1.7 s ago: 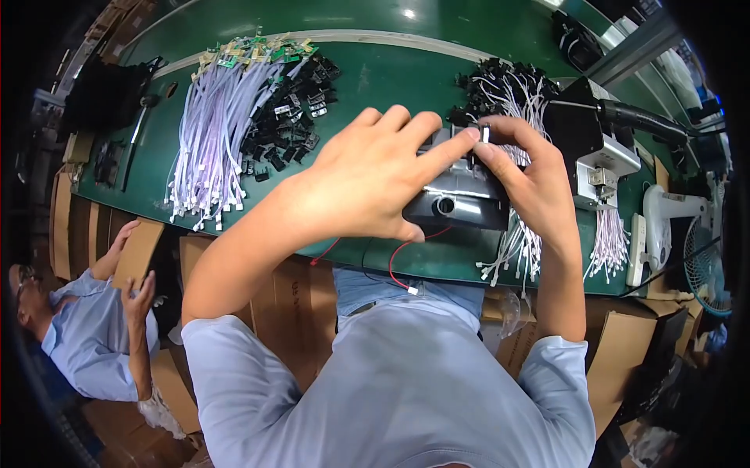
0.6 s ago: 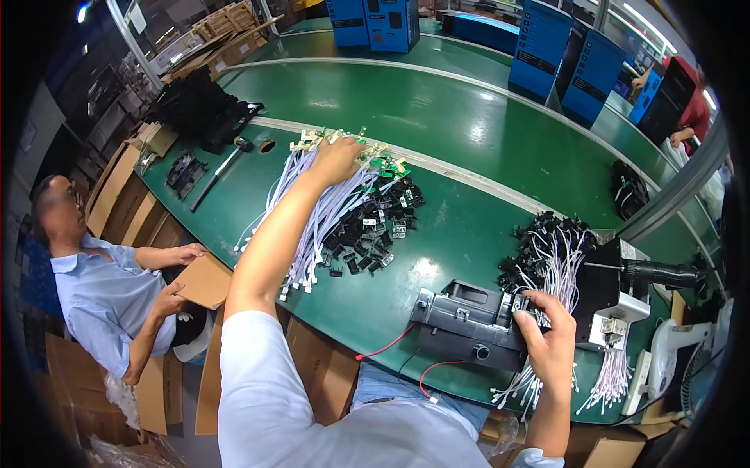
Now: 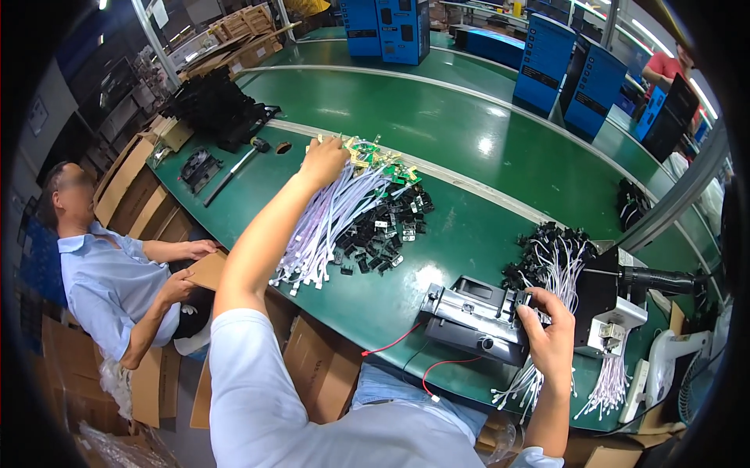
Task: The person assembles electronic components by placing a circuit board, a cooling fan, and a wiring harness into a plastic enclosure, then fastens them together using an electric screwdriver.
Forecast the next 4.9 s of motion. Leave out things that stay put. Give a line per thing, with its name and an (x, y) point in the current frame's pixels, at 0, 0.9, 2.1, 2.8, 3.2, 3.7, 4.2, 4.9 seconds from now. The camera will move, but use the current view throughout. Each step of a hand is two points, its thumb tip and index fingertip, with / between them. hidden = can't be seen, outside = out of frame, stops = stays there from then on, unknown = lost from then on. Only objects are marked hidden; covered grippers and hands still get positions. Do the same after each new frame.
black plastic enclosure: (478, 321) (477, 317) (476, 319) (474, 318) (473, 315) (494, 330) (496, 329) (500, 334)
green circuit board with ribbon cable: hidden (194, 101) (224, 133) (223, 87) (155, 52) (513, 312) (508, 306) (506, 305)
black electric screwdriver: (659, 281) (659, 281) (659, 281) (659, 281) (659, 281) (659, 281) (659, 281) (657, 253)
left hand: (340, 164)/(342, 161) (196, 110)/(189, 102) (221, 140)/(217, 139) (218, 101)/(214, 95) (143, 113)/(145, 80) (492, 317)/(504, 310) (484, 314)/(501, 308) (479, 311)/(497, 306)
right hand: (524, 311)/(531, 293) (524, 307)/(529, 290) (523, 307)/(527, 290) (522, 308)/(526, 290) (523, 305)/(526, 284) (520, 309)/(523, 290) (520, 310)/(523, 289) (683, 243)/(674, 238)

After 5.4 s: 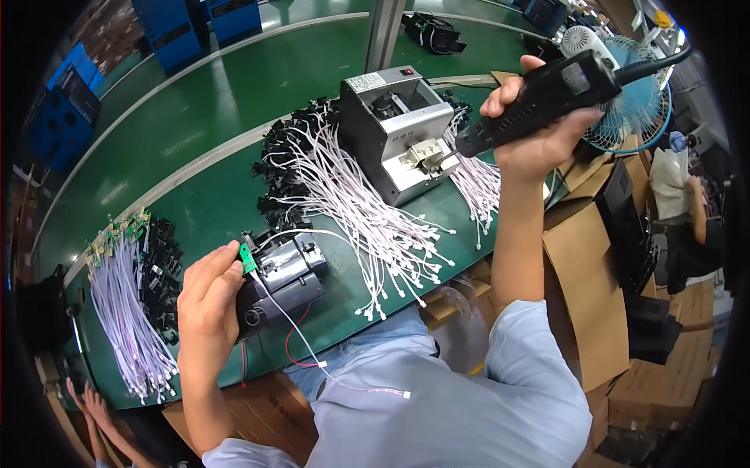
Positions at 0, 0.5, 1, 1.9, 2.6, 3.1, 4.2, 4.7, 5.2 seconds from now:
black plastic enclosure: (279, 281) (271, 285) (251, 298) (241, 303) (262, 314) (251, 303) (245, 303) (301, 247) (182, 1)
green circuit board with ribbon cable: (247, 257) (243, 254) (253, 252) (257, 253) (262, 259) (249, 251) (245, 233) (287, 163) outside
black electric screwdriver: (541, 99) (512, 87) (177, 147) (139, 225) (246, 53) (435, 60) (419, 70) stops
left hand: (234, 282)/(235, 267) (231, 277)/(232, 263) (240, 281)/(245, 261) (249, 288)/(249, 269) (250, 281)/(249, 271) (241, 270)/(211, 211) (265, 312)/(216, 227) (270, 319)/(231, 214) (161, 198)/(97, 190)
right hand: (605, 125)/(520, 55) (580, 82)/(480, 47) unknown

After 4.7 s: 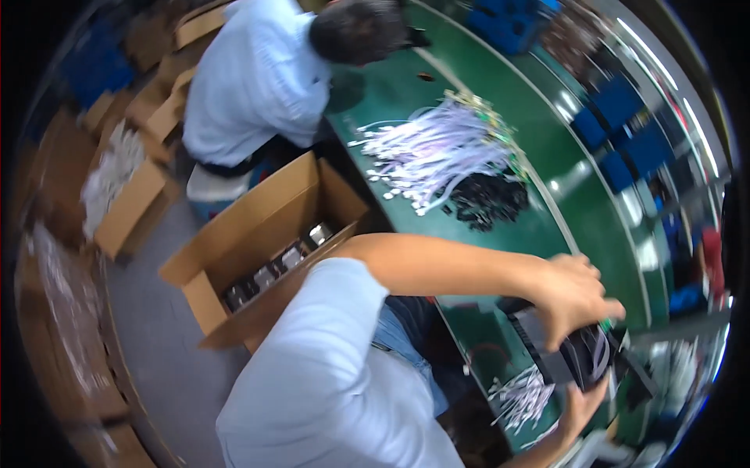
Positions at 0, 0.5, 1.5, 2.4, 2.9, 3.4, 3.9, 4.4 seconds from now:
black plastic enclosure: (568, 345) (671, 207) (618, 207) (624, 230) stops
green circuit board with ribbon cable: (607, 325) (676, 177) hidden hidden hidden hidden hidden hidden
left hand: (547, 341)/(609, 315) (600, 248)/(606, 188) (539, 285)/(541, 276) (526, 240)/(535, 224) (543, 305)/(540, 302) (548, 310)/(538, 306) (538, 322)/(537, 316) (539, 320)/(537, 314)
right hand: (569, 381)/(601, 360) (680, 251)/(702, 221) (587, 242)/(601, 234) (537, 313)/(550, 302) (536, 314)/(544, 308) (544, 323)/(551, 314) (549, 316)/(554, 309) (552, 314)/(556, 308)

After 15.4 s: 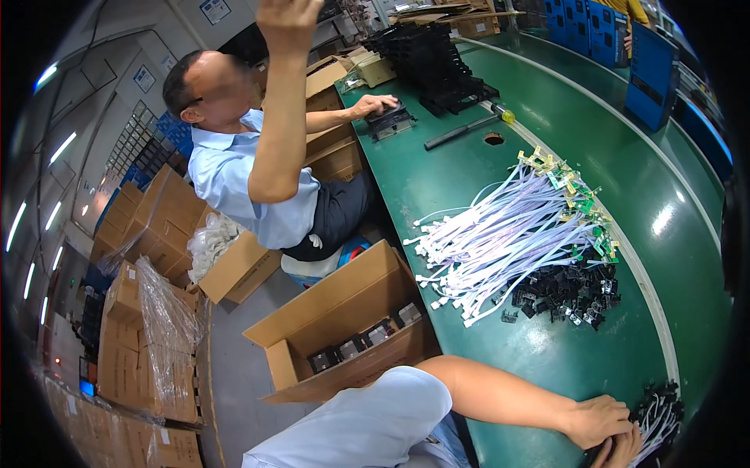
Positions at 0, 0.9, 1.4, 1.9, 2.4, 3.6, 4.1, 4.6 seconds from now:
right hand: (613, 436)/(624, 425) (615, 439)/(624, 429) (609, 441)/(618, 431) (608, 441)/(616, 431) (607, 441)/(615, 431) (660, 437)/(676, 417) unknown

